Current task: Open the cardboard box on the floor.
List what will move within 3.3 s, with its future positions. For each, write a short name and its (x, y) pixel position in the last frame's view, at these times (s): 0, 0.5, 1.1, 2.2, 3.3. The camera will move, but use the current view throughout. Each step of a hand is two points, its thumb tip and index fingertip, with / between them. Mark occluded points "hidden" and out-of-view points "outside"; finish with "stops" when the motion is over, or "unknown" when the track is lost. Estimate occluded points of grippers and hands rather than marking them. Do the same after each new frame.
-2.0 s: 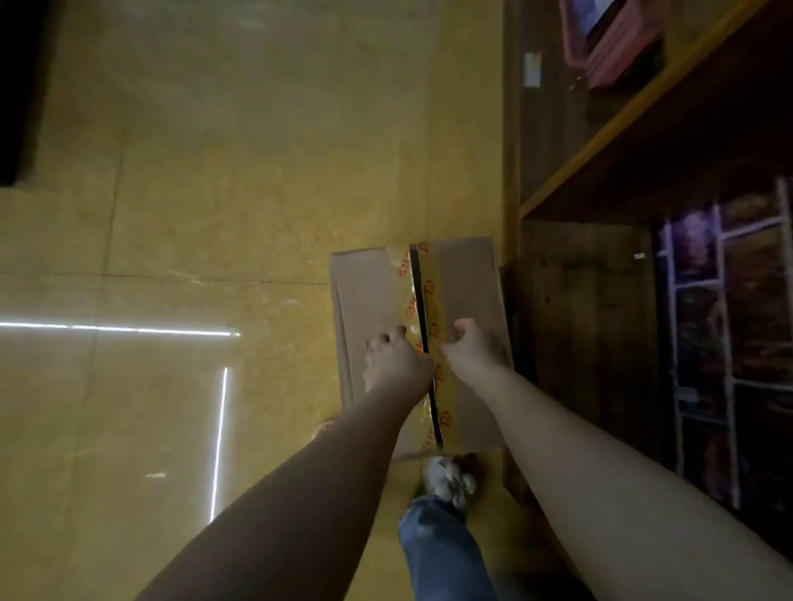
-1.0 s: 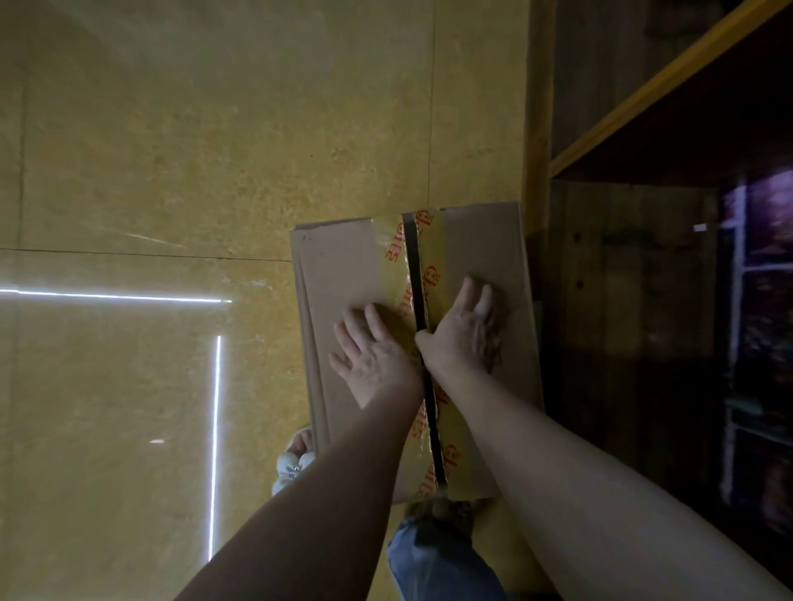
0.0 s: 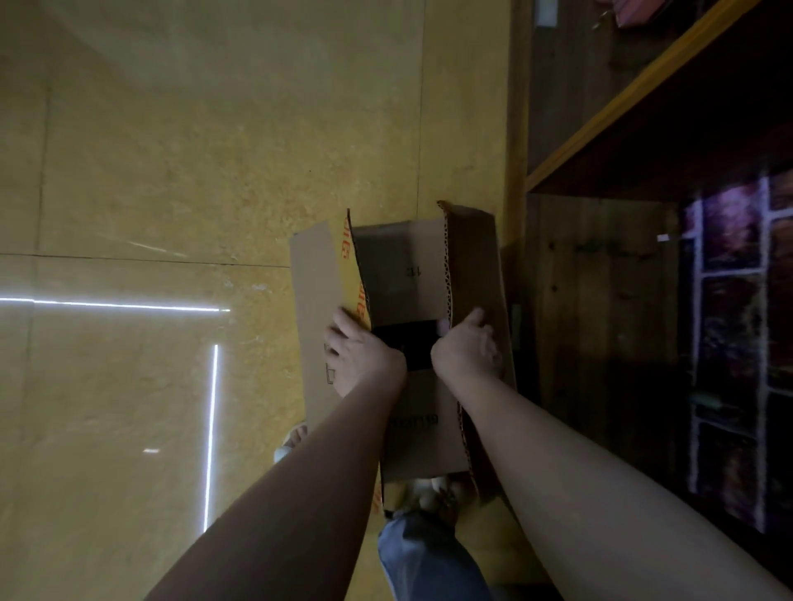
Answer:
left hand: (384, 352)/(333, 308) (353, 357)/(344, 351) (332, 384)/(333, 380) unknown
right hand: (446, 330)/(482, 300) (453, 338)/(467, 333) (470, 361)/(480, 360) unknown

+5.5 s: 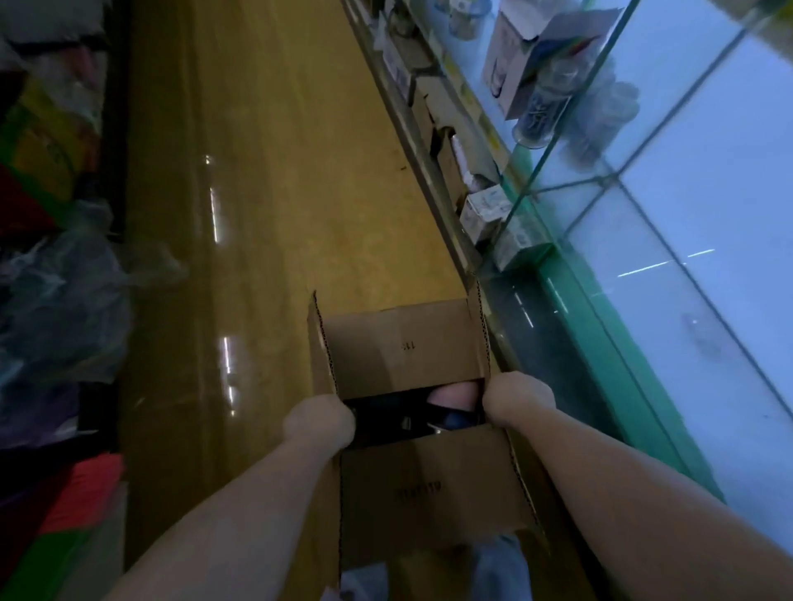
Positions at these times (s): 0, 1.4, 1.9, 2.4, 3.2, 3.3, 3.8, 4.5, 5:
brown cardboard box: (415, 419) (419, 367) (408, 372) (406, 378) (404, 375) (404, 377) (401, 376) (386, 379) (394, 381)
pink-sleeved kettle bottle: (455, 404) (443, 359) (424, 368) hidden hidden hidden hidden hidden hidden
left hand: (332, 418)/(336, 438) (363, 383)/(374, 387) (369, 382)/(378, 390) (404, 371)/(389, 388) (375, 380)/(373, 379) (377, 381)/(375, 374) (382, 372)/(377, 367) (297, 421)/(286, 404) (348, 405)/(343, 391)
right hand: (498, 405)/(493, 409) (466, 352)/(465, 358) (439, 365)/(437, 372) (416, 376)/(420, 380) (399, 370)/(401, 360) (405, 372)/(407, 362) (400, 375)/(392, 369) (324, 424)/(314, 406) (358, 401)/(348, 384)

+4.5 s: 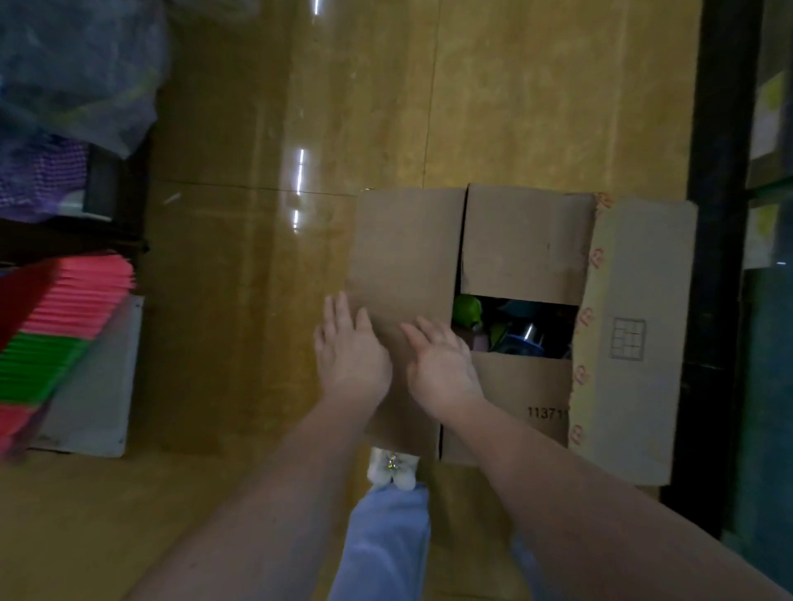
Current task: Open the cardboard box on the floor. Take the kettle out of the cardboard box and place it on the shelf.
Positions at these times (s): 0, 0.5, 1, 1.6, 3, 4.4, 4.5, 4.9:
brown cardboard box: (545, 328) (547, 333) (543, 333) (586, 342) (555, 334) (558, 310) (561, 306) (554, 323)
left hand: (369, 335)/(357, 296) (461, 344)/(456, 312) (588, 338)/(561, 317) outside/(789, 373) (572, 331)/(561, 292) (571, 175)/(574, 129) (579, 206)/(579, 163) (552, 352)/(547, 319)
right hand: (410, 356)/(400, 315) (480, 344)/(469, 303) (642, 355)/(631, 320) outside (592, 312)/(570, 299) (585, 167)/(579, 138) (588, 197)/(575, 171) (562, 348)/(549, 331)

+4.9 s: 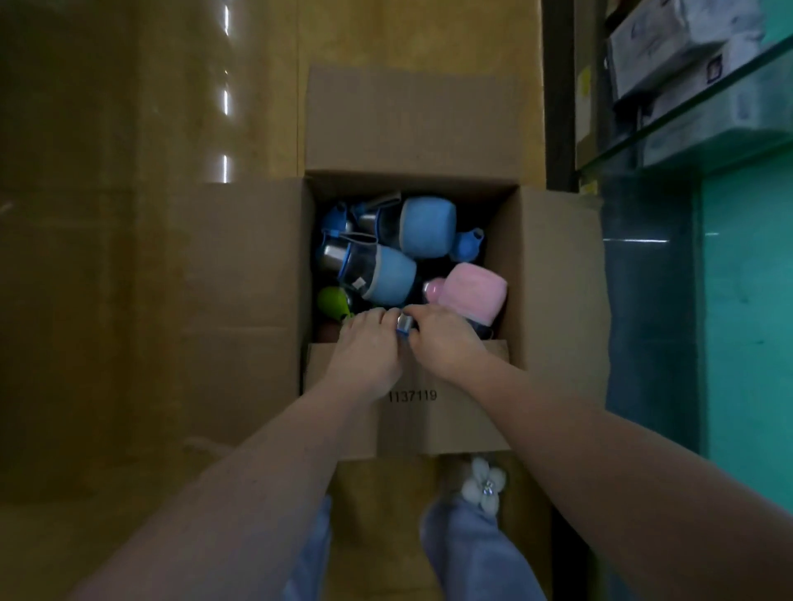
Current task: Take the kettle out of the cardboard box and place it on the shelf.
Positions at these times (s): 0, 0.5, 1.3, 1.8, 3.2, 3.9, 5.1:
brown cardboard box: (413, 307) (410, 315) (457, 459) (430, 400) (443, 348) stops
pink-sleeved kettle bottle: (468, 304) (468, 304) (468, 304) (468, 304) (463, 314) (463, 317) (561, 153)
left hand: (398, 335)/(397, 304) (386, 360)/(385, 330) (398, 463)/(380, 461) (388, 495)/(372, 485) (450, 345)/(439, 327) (425, 335)/(419, 322) (469, 188)/(504, 161)
right hand: (409, 330)/(403, 316) (409, 351)/(405, 333) (440, 501)/(430, 495) (426, 491)/(423, 478) (476, 328)/(450, 291) (445, 318)/(426, 294) (519, 225)/(605, 48)

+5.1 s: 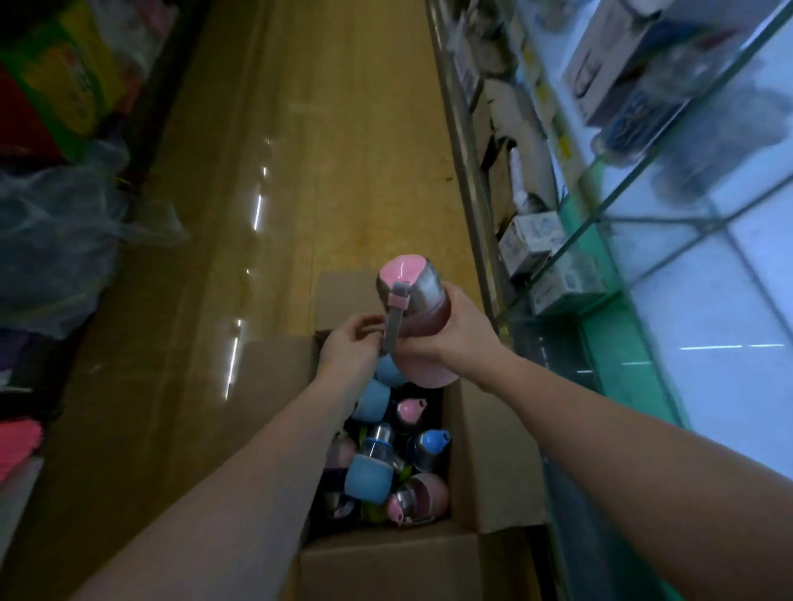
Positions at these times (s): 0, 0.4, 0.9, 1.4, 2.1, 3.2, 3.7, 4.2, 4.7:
pink-sleeved kettle bottle: (416, 320) outside hidden hidden hidden hidden hidden hidden hidden
left hand: (385, 334)/(391, 325) outside unknown
right hand: (394, 346)/(420, 288) outside unknown

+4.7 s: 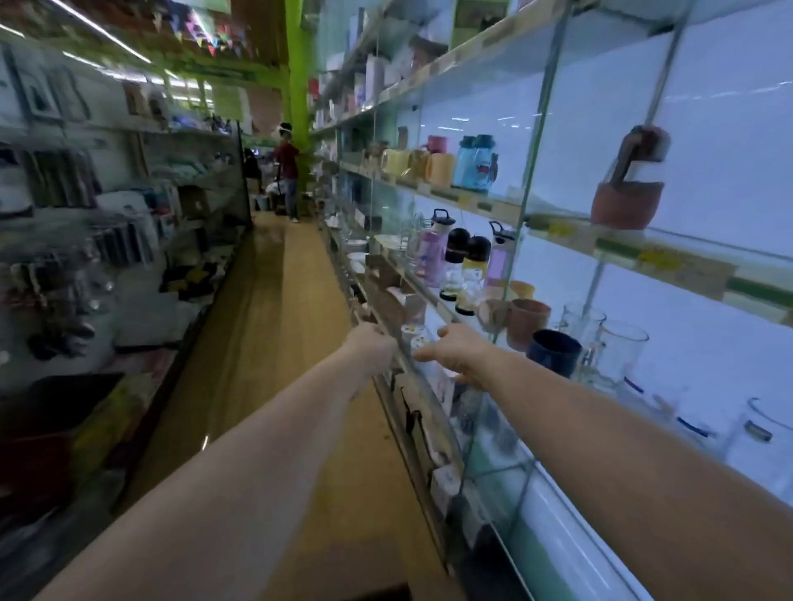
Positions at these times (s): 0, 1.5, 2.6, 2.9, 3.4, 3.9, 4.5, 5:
blue-sleeved kettle bottle: hidden outside outside outside (332, 539) (338, 421) (385, 225) (582, 128)
left hand: (390, 337)/(380, 330) outside outside outside (325, 574)/(312, 549) (326, 452)/(312, 421) (359, 277)/(351, 232) (544, 189)/(524, 173)
right hand: (411, 351)/(433, 340) outside outside outside (324, 554)/(332, 526) (321, 435)/(334, 404) (361, 234)/(386, 216) (536, 132)/(569, 127)

